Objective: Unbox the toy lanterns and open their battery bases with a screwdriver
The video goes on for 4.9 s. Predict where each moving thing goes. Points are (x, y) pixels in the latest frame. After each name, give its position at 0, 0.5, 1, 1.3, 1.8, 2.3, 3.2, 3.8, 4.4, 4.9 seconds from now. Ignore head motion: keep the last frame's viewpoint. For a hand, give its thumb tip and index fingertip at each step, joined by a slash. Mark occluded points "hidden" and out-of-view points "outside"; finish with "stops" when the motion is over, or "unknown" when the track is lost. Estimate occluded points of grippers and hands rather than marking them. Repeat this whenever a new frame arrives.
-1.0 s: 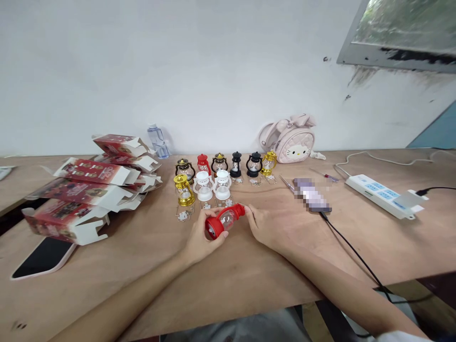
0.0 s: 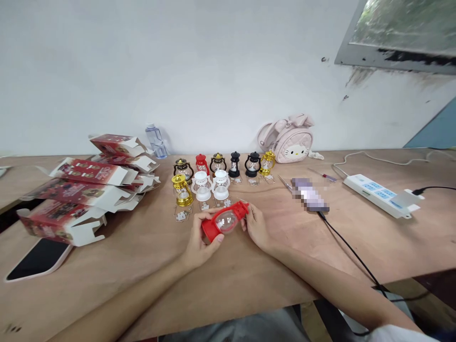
red toy lantern: (225, 221) (219, 222) (212, 224) (209, 226) (206, 228) (205, 228) (209, 222) (214, 225) (209, 226) (209, 227)
right hand: (246, 203)/(244, 217) (248, 196)/(251, 201) (244, 206)/(244, 207) (245, 208)/(245, 210) (222, 237)/(228, 237) (224, 232)/(228, 236) (244, 201)/(244, 204) (241, 210)/(238, 209) (226, 226)/(227, 225) (225, 224)/(228, 228)

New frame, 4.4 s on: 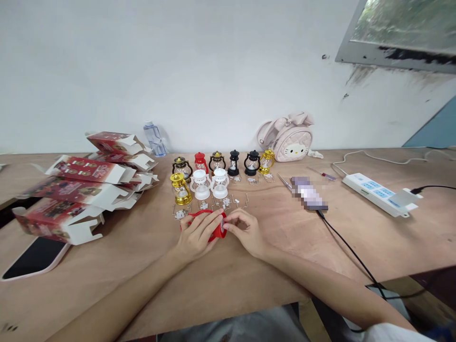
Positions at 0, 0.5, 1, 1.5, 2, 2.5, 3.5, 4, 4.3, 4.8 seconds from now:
small white battery cover: hidden hidden (230, 213) (236, 202) stops
left hand: (220, 229)/(225, 215) (220, 229)/(229, 210) (221, 226)/(224, 206) (219, 224)/(221, 203) (220, 225)/(225, 209) (220, 225)/(226, 210) (221, 225)/(224, 209) (221, 226)/(225, 209) (220, 225)/(221, 206) (217, 223)/(219, 204)
right hand: (224, 225)/(226, 224) (223, 222)/(227, 227) (235, 207)/(235, 213) (237, 203)/(237, 206) (223, 228)/(222, 230) (224, 228)/(226, 231) (226, 226)/(223, 228) (227, 227)/(223, 228) (229, 222)/(227, 223) (243, 200)/(243, 203)

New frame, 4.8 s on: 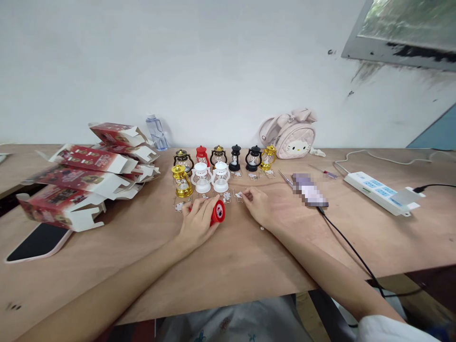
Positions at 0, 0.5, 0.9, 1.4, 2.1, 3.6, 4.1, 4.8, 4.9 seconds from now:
right hand: (243, 194)/(243, 198) (230, 211)/(230, 214) (225, 219)/(223, 221) (225, 219)/(223, 221) (227, 217)/(224, 221) (241, 241)/(250, 245) (246, 235)/(252, 240) (243, 243)/(253, 249) (242, 245)/(253, 249)

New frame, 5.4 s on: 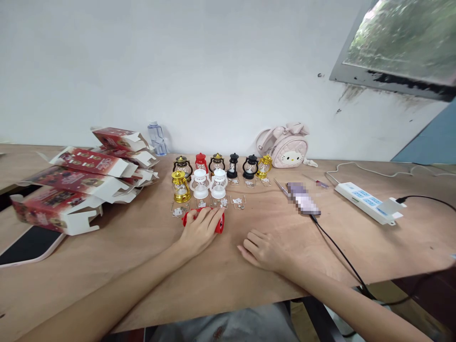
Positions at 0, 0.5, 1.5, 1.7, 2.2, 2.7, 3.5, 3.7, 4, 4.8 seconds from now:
red toy lantern: (204, 220) (204, 220) (204, 220) (204, 220) (205, 220) (206, 221) (205, 221) (205, 221) (206, 221) (228, 232)
left hand: (215, 222)/(222, 210) (216, 221)/(222, 210) (215, 222)/(222, 211) (215, 222)/(222, 210) (214, 223)/(223, 210) (215, 223)/(223, 211) (215, 223)/(224, 211) (215, 223)/(224, 211) (215, 223)/(224, 212) (228, 252)/(244, 255)
right hand: (240, 248)/(249, 252) (245, 242)/(250, 250) (246, 231)/(254, 243) (244, 235)/(251, 245) (247, 246)/(255, 252) (247, 228)/(255, 238) (241, 203)/(242, 206) (245, 209)/(245, 207) (244, 207)/(245, 208) (234, 228)/(223, 221)

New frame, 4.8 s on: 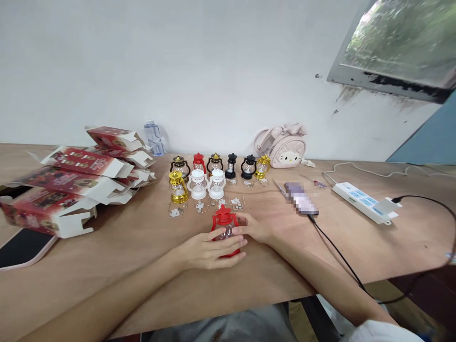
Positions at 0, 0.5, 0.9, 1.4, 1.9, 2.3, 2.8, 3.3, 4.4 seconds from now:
red toy lantern: (227, 234) (244, 178) (236, 183) stops
white toy lantern: (217, 184) (217, 184) (217, 184) (217, 184) (219, 187) (211, 204) (202, 214) (207, 218) (210, 216)
left hand: (227, 254)/(243, 257) (222, 242)/(232, 238) (223, 244)/(234, 238) (227, 268)/(241, 234) (228, 265)/(241, 236) (216, 229)/(227, 222) (204, 219)/(217, 204) (221, 239)/(221, 209) (221, 234)/(210, 210)
right hand: (232, 229)/(222, 222) (243, 178)/(245, 169) (236, 185)/(237, 176) (223, 180)/(218, 171) (221, 185)/(217, 176) (221, 218)/(218, 212) (220, 236)/(216, 230) (223, 207)/(222, 205) (228, 204)/(225, 206)

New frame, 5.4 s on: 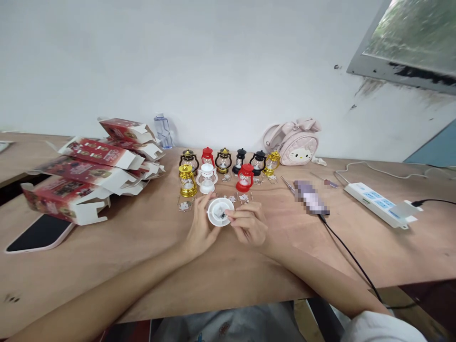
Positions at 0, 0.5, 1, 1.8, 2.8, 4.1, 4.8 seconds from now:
white toy lantern: (220, 213) (217, 220) (216, 219) (210, 208) (209, 208) (205, 203) (204, 200)
left hand: (222, 217)/(214, 192) (221, 218)/(222, 205) (221, 216)/(221, 204) (216, 209)/(215, 199) (212, 209)/(213, 200) (206, 201)/(206, 188) (207, 200)/(205, 190)
right hand: (232, 220)/(230, 227) (224, 226)/(225, 234) (230, 226)/(226, 228) (227, 198)/(226, 199) (217, 211)/(207, 217) (216, 207)/(218, 207) (217, 200)/(220, 204)

